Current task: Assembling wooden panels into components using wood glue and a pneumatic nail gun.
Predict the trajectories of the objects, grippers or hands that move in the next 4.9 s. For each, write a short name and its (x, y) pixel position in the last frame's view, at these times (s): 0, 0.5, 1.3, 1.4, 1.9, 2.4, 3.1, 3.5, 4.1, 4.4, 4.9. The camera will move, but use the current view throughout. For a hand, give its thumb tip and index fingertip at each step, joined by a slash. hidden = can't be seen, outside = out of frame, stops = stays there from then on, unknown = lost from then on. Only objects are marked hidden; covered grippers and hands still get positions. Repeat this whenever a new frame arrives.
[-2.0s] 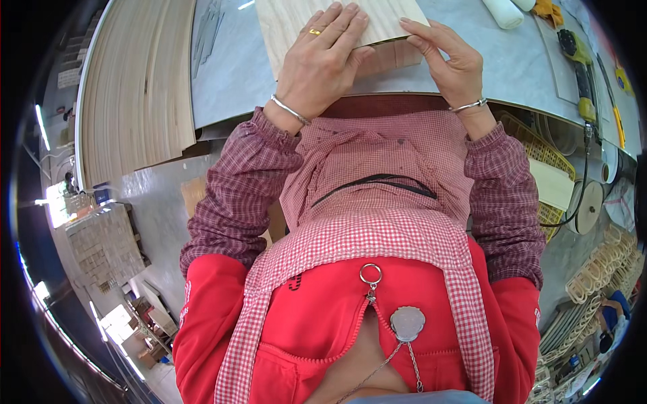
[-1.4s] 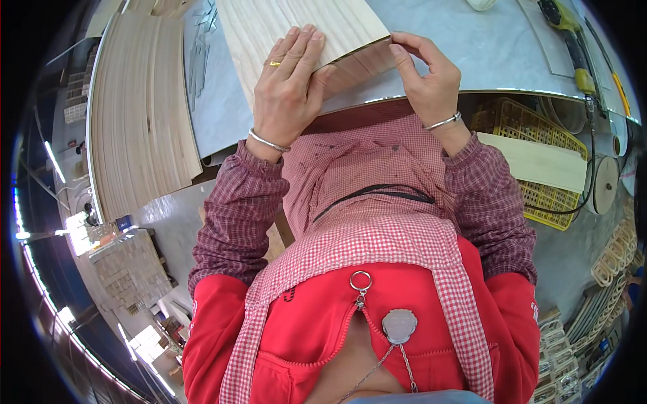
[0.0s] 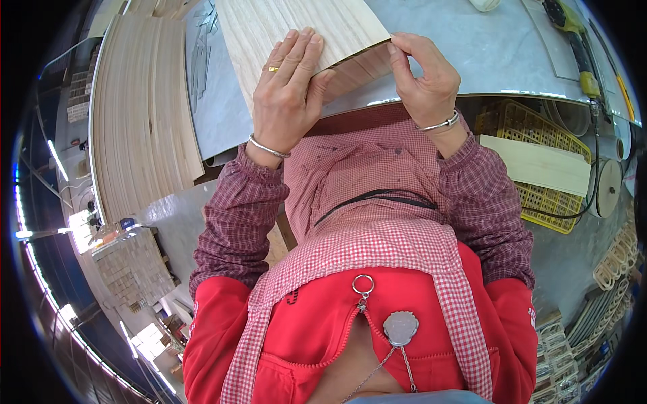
long light wooden box: (301, 28) (301, 31) (303, 30) (304, 31) (304, 28) (304, 24) (296, 19) outside outside outside outside
right hand: (395, 51)/(394, 42) (395, 52)/(394, 42) (388, 45)/(388, 22) (390, 45)/(389, 20) (382, 49)/(371, 34) (380, 49)/(370, 29) (392, 51)/(388, 28) (361, 57)/(345, 44) (376, 53)/(354, 43) (371, 59)/(353, 47) (561, 65)/(575, 51)

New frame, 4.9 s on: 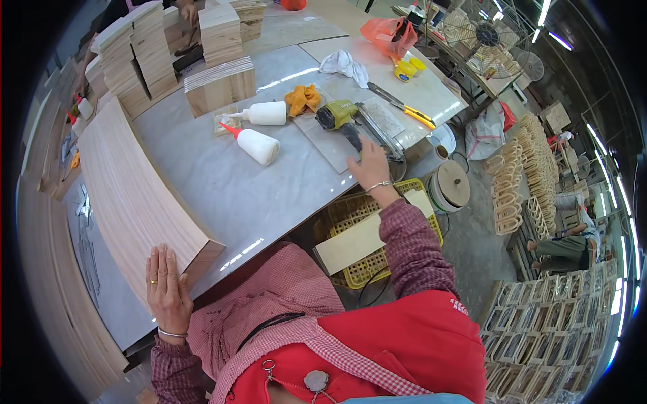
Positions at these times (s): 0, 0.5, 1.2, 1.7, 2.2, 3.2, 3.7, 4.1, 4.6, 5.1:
long light wooden box: (136, 192) (137, 201) (186, 219) (187, 220) (190, 220) (185, 223) (180, 223) (190, 217) (182, 216) (177, 217)
yellow pneumatic nail gun: (350, 127) (352, 122) (291, 169) (281, 173) (285, 170) (250, 189) (246, 189) (249, 187) (223, 199) (234, 198)
left hand: (181, 273)/(171, 249) (185, 273)/(175, 249) (209, 224)/(200, 203) (214, 216)/(197, 202) (216, 215)/(199, 200) (210, 214)/(192, 195) (207, 222)/(191, 202) (194, 234)/(179, 220) (192, 233)/(177, 219) unknown
right hand: (348, 155)/(355, 134) (361, 141)/(368, 124) (299, 194)/(307, 192) (286, 198)/(289, 193) (291, 197)/(293, 191) (261, 220)/(267, 213) (259, 220)/(263, 210) (263, 216)/(274, 213) (240, 234)/(245, 226) (247, 233)/(249, 218)

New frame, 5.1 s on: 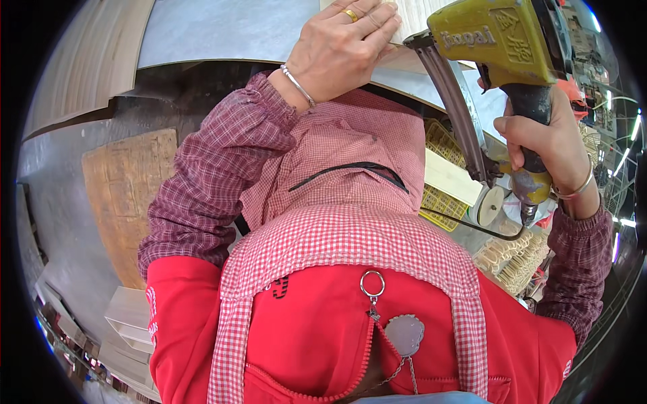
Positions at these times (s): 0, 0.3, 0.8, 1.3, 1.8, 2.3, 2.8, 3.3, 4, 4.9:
long light wooden box: (410, 11) (404, 7) (408, 3) outside outside outside outside outside outside (99, 269)
yellow pneumatic nail gun: (505, 83) (505, 83) (514, 84) (511, 76) (509, 73) (507, 76) (531, 85) (530, 119) (515, 105) (535, 123)
right hand: (502, 123)/(498, 110) (501, 130)/(501, 120) (512, 129)/(512, 128) (509, 125)/(509, 122) (506, 126)/(508, 121) (503, 126)/(505, 120) (525, 120)/(528, 102) (522, 127)/(523, 124) (504, 115)/(520, 112) (486, 60)/(491, 47)

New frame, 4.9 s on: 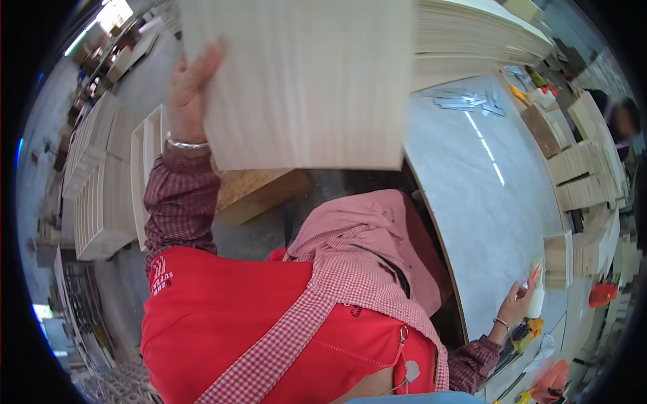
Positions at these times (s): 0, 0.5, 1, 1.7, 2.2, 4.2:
long light wooden box: (303, 66) (254, 105) (282, 119) stops
left hand: (213, 61)/(218, 50) (240, 134)/(242, 133) (282, 149)/(284, 149) (259, 128)/(258, 130) (327, 0)/(322, 12) (481, 204)/(499, 211)
right hand: (518, 284)/(529, 278) (514, 270)/(522, 261) (501, 276)/(504, 270) (476, 289)/(479, 284) (454, 291)/(458, 288) unknown

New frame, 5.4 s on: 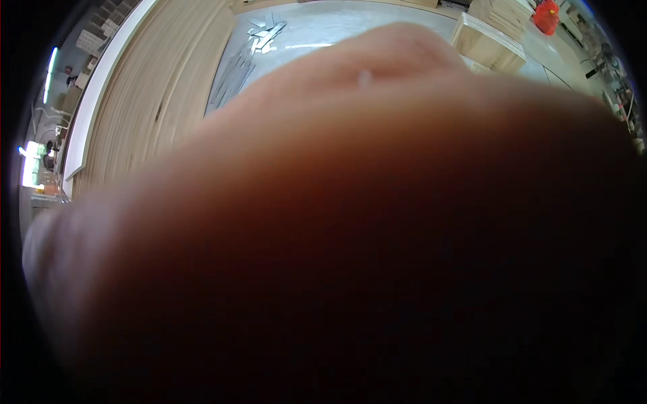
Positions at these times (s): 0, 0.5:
left hand: (372, 261)/(407, 237) (372, 241)/(402, 211)

